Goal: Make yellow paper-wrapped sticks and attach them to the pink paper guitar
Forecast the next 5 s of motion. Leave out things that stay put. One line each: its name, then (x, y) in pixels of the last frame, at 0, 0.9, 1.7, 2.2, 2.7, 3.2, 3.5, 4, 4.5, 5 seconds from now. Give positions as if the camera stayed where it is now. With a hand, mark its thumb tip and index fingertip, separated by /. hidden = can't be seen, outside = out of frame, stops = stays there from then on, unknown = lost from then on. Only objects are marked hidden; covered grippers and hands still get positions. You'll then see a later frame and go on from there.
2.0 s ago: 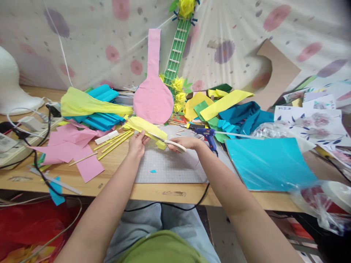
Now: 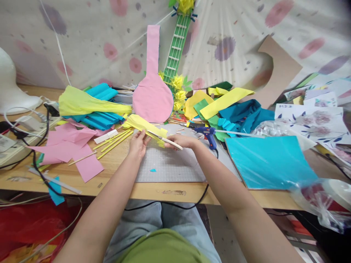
right hand: (164, 148)/(171, 148) (160, 146)/(168, 148) (160, 145)/(168, 148) (163, 145)/(170, 147) (161, 146)/(168, 146) (164, 146)/(170, 146) (164, 145)/(170, 146) (165, 145)/(171, 146) (165, 143)/(171, 145) (160, 142)/(168, 144)

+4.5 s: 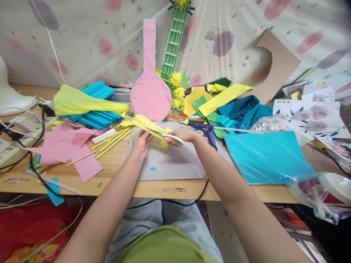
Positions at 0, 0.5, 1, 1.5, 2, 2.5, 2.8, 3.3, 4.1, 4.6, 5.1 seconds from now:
white-handled scissors: (163, 135) (158, 133) (157, 131) (159, 130) (151, 128) (152, 128) (152, 128) (151, 128) (161, 123) (174, 132) (174, 132)
yellow crepe paper piece: (148, 122) (146, 122) (145, 124) (146, 121) (143, 121) (145, 119) (146, 119) (145, 120) (158, 133) (163, 137) (163, 137)
left hand: (150, 129)/(147, 130) (150, 129)/(147, 130) (150, 130)/(147, 130) (152, 130)/(149, 130) (151, 130)/(149, 130) (153, 130)/(150, 131) (153, 130)/(150, 130) (153, 130)/(150, 131) (152, 130)/(149, 131) (156, 131)/(152, 131) (160, 133)/(156, 133)
right hand: (164, 142)/(170, 143) (159, 140)/(167, 142) (158, 137)/(164, 141) (158, 135)/(163, 141) (153, 135)/(155, 137) (152, 134)/(157, 137) (153, 134)/(159, 138) (152, 134)/(159, 138) (159, 131)/(167, 132) (165, 134)/(164, 134) (162, 139)/(162, 140)

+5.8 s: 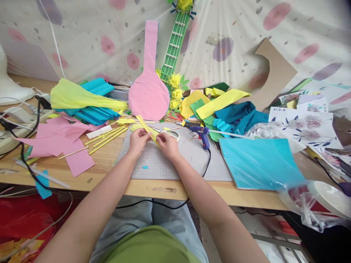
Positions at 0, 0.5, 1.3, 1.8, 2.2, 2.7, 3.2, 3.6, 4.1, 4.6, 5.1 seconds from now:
yellow paper-wrapped stick: (148, 129) (146, 129) (149, 132) (152, 132) (153, 135) (143, 128) (143, 129) (144, 129) (146, 130) (149, 131) (152, 133)
blue hot glue gun: (201, 133) (201, 133) (201, 133) (200, 132) (200, 128) (175, 136) (172, 141) (173, 141) (172, 140) stops
left hand: (152, 132)/(148, 131) (151, 131)/(147, 131) (150, 131)/(148, 130) (153, 132)/(151, 131) (154, 133)/(153, 133) (143, 127)/(142, 127) (144, 127)/(143, 127) (144, 128)/(143, 127) (147, 129)/(145, 128) (151, 130)/(148, 130) (154, 132)/(152, 132)
right hand: (157, 138)/(156, 139) (156, 142)/(157, 138) (160, 140)/(162, 138) (200, 140)/(209, 142) (198, 131)/(200, 133) (172, 142)/(173, 142) (170, 147)/(169, 144) (170, 147)/(169, 143) (170, 146)/(169, 143) (170, 146)/(169, 142) (171, 144)/(170, 140)

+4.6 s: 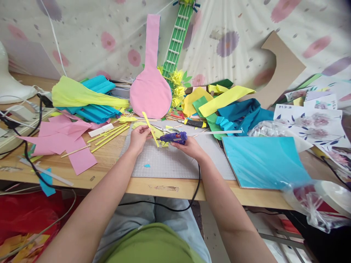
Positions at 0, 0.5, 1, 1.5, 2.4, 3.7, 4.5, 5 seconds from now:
yellow paper-wrapped stick: (151, 129) (154, 131) (156, 134) (159, 137) (161, 143) (150, 128) (147, 125) (145, 124)
blue hot glue gun: (175, 137) (176, 136) (178, 135) (180, 134) hidden (200, 127) stops
left hand: (152, 128)/(150, 128) (155, 131)/(153, 130) (158, 133)/(156, 132) (162, 136)/(159, 135) (164, 142)/(162, 140) (152, 127)/(149, 127) (150, 125)/(147, 126) (150, 125)/(146, 126)

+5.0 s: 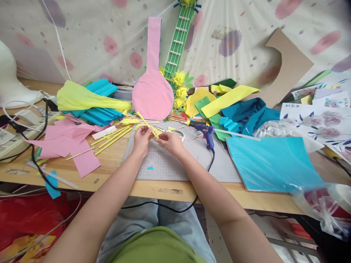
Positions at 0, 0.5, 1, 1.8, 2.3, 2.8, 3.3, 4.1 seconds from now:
yellow paper-wrapped stick: (148, 126) (153, 124) (154, 125) (157, 133) (159, 136) stops
left hand: (153, 127)/(148, 128) (161, 133)/(159, 135) (160, 132)/(163, 134) (162, 135)/(159, 136) (161, 133)/(160, 136) (156, 130)/(156, 131) (152, 128)/(154, 129) (151, 126)/(153, 128)
right hand: (156, 140)/(158, 139) (160, 141)/(161, 142) (161, 140)/(163, 144) (161, 144)/(162, 144) (160, 144)/(164, 145) (160, 143)/(162, 147) (161, 144)/(165, 148) (162, 142)/(162, 149)

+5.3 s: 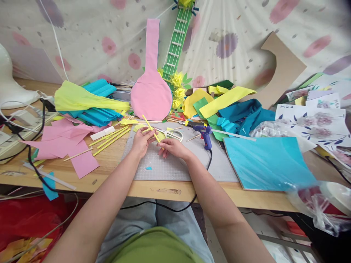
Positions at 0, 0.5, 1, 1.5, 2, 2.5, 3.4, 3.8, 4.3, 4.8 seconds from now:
white-handled scissors: (168, 133) (169, 134) (174, 126) (161, 138) (161, 138) (165, 135) (162, 137) (164, 136) (162, 139) (167, 135)
yellow paper-wrapped stick: (152, 129) (146, 132) (142, 129) stops
left hand: (154, 130)/(147, 128) (149, 129)/(144, 131) (141, 129)/(140, 126) (142, 128)/(141, 123) stops
right hand: (159, 144)/(160, 147) (173, 139)/(173, 134) (171, 135)/(174, 131) (158, 144)/(164, 138) (160, 141)/(167, 141) (161, 141)/(167, 138) (159, 142)/(167, 141) (160, 142)/(166, 139) (159, 143)/(166, 141) (162, 139)/(169, 138)

